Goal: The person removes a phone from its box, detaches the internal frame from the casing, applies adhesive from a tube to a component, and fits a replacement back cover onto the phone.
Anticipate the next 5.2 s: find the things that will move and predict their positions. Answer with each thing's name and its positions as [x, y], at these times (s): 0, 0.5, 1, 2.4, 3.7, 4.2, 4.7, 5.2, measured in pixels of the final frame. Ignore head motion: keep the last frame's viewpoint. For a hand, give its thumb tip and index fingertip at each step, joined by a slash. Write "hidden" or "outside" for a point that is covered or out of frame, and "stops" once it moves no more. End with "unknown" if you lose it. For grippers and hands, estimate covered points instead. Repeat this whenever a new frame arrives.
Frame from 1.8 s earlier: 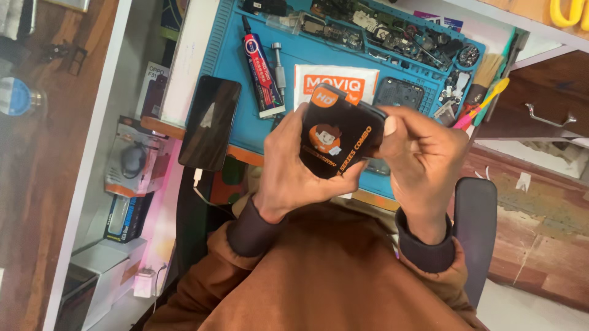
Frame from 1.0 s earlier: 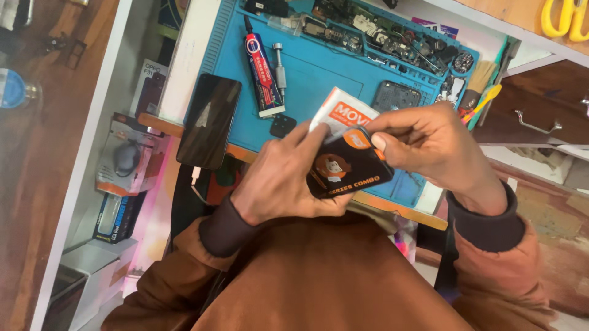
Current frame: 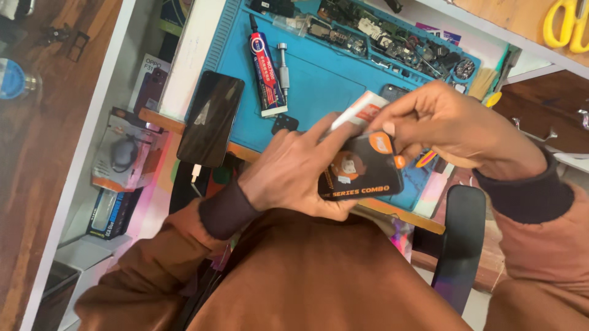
phone with black and orange MOVIQ screen film: [357, 168] [320, 133] [320, 123] [306, 107] [309, 111] [349, 128] [351, 109] [314, 105]
black phone back cover: hidden [323, 133] [331, 123] [317, 107] [321, 110] [366, 117] [359, 99] [321, 99]
white and orange MOVIQ packet: [350, 131] [337, 103] [337, 103] [337, 103] [337, 103] [344, 112] [349, 117] [349, 117]
left hand: [348, 208]/[348, 121] [328, 122]/[312, 66] [338, 109]/[304, 62] [320, 82]/[278, 54] [328, 94]/[290, 53] [355, 154]/[340, 80] [308, 108]/[287, 64] [333, 106]/[272, 50]
right hand: [380, 137]/[370, 135] [326, 202]/[342, 137] [338, 176]/[336, 145] [336, 168]/[335, 125] [366, 130]/[385, 85] [395, 126]/[367, 99] [390, 146]/[391, 127] [358, 159]/[356, 127]

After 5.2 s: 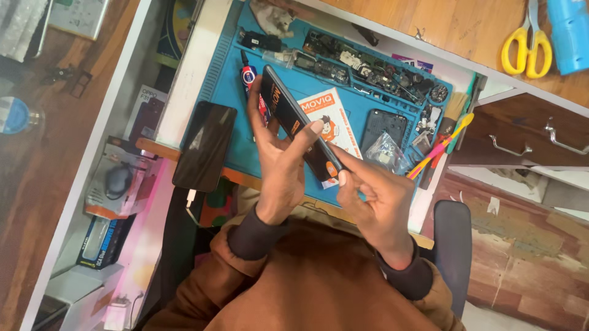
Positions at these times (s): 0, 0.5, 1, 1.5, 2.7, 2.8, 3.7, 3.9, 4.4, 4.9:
phone with black and orange MOVIQ screen film: [298, 127] [303, 127] [305, 128] [301, 136] [287, 145] [288, 145] [287, 159] [287, 159] [291, 161] [270, 158]
black phone back cover: [305, 121] [312, 124] [316, 125] [307, 132] [365, 114] [363, 114] [364, 117] [364, 118] [366, 120] [388, 108]
left hand: [315, 127]/[260, 80] [330, 137]/[268, 77] [329, 150]/[273, 78] [317, 158]/[275, 85] [286, 146]/[289, 69] [286, 151]/[282, 67] [290, 175]/[283, 74] [290, 176]/[284, 74] [296, 180]/[286, 80] [258, 161]/[265, 78]
right hand: [341, 174]/[338, 145] [342, 183]/[337, 153] [342, 183]/[338, 153] [336, 174]/[335, 142] [386, 158]/[418, 122] [388, 162]/[394, 139] [396, 175]/[366, 146] [392, 157]/[361, 149] [395, 157]/[362, 143] [423, 132]/[445, 108]

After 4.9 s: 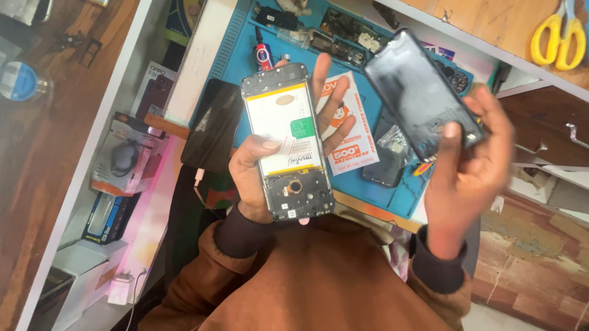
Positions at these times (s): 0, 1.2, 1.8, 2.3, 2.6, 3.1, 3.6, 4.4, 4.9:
phone with black and orange MOVIQ screen film: [287, 143] [274, 144] [291, 155] [303, 152] [305, 154] [314, 151] [310, 148] stops
black phone back cover: [423, 96] [339, 123] [345, 141] stops
left hand: [275, 144]/[287, 55] [259, 143]/[278, 46] [275, 156]/[305, 48] [291, 167]/[319, 56] [295, 170]/[324, 56] [300, 169]/[327, 60] [297, 162]/[323, 60] [295, 162]/[321, 67] [293, 162]/[319, 71]
right hand: [449, 126]/[478, 101] [352, 121]/[372, 88] [357, 142]/[366, 123] [355, 179]/[346, 169] [353, 184]/[348, 176] [357, 179]/[356, 177] [358, 171]/[355, 168] [354, 174]/[354, 172] [354, 176]/[354, 173]

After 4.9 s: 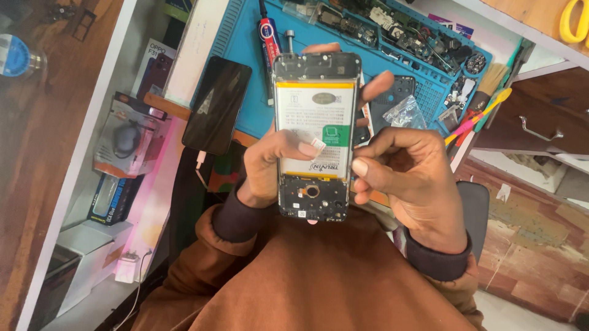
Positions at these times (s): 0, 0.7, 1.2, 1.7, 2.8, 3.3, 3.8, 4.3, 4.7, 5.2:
phone with black and orange MOVIQ screen film: [316, 138] [315, 140] [307, 136] [308, 138] [314, 136] [313, 137] [365, 193] [353, 138] [320, 152] [323, 154]
left hand: [299, 151]/[329, 51] [300, 154]/[328, 44] [291, 149]/[316, 49] [293, 154]/[318, 48] [300, 150]/[328, 48] [301, 153]/[326, 52] [365, 201]/[381, 224] [317, 151]/[336, 118] [320, 133]/[321, 120] [330, 126]/[330, 115]
right hand: [362, 166]/[362, 162] [361, 168]/[362, 165] [356, 162]/[352, 159] [357, 163]/[358, 163] [360, 160]/[357, 155] [358, 161]/[355, 158] [389, 159]/[353, 158] [388, 146]/[366, 119] [348, 178]/[338, 145] [358, 170]/[347, 154]

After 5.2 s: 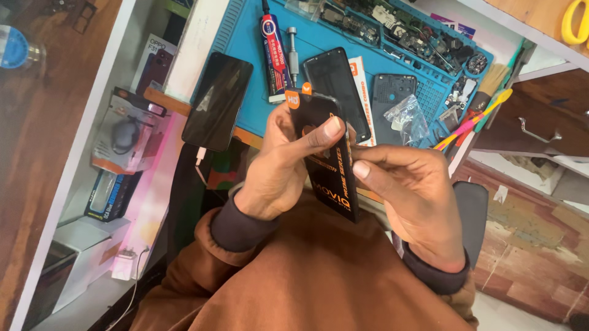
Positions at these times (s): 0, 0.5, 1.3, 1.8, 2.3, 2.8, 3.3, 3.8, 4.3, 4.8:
left hand: [335, 126]/[334, 115] [340, 127]/[335, 113] [345, 128]/[335, 117] [344, 127]/[333, 116] [340, 128]/[334, 116] [348, 129]/[337, 115] [351, 136]/[336, 116] [352, 141]/[335, 116] [351, 142]/[331, 117] [348, 134]/[337, 121]

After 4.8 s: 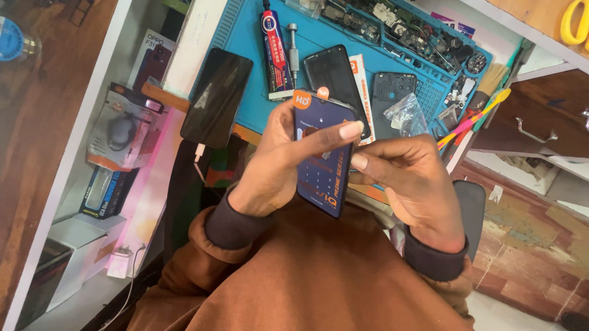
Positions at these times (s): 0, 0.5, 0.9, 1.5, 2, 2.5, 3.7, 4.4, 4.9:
phone with black and orange MOVIQ screen film: [324, 154] [326, 153] [327, 155] [326, 156] [323, 155] [316, 156] [290, 134] [285, 133] [304, 144]
black phone back cover: [337, 87] [337, 87] [337, 87] [337, 87] [337, 87] [337, 87] [337, 96] [356, 101] [368, 99]
left hand: [351, 133]/[339, 120] [346, 123]/[337, 117] [347, 125]/[336, 118] [351, 134]/[344, 118] [349, 131]/[337, 120] [338, 123]/[325, 118] [280, 90]/[284, 86] [286, 96]/[296, 83] [316, 132]/[329, 113]
right hand: [362, 163]/[349, 155] [373, 146]/[355, 146] [369, 146]/[350, 149] [370, 149]/[352, 151] [367, 147]/[350, 149] [355, 142]/[340, 149] [355, 121]/[372, 104] [394, 100]/[395, 96] [426, 91]/[441, 85]

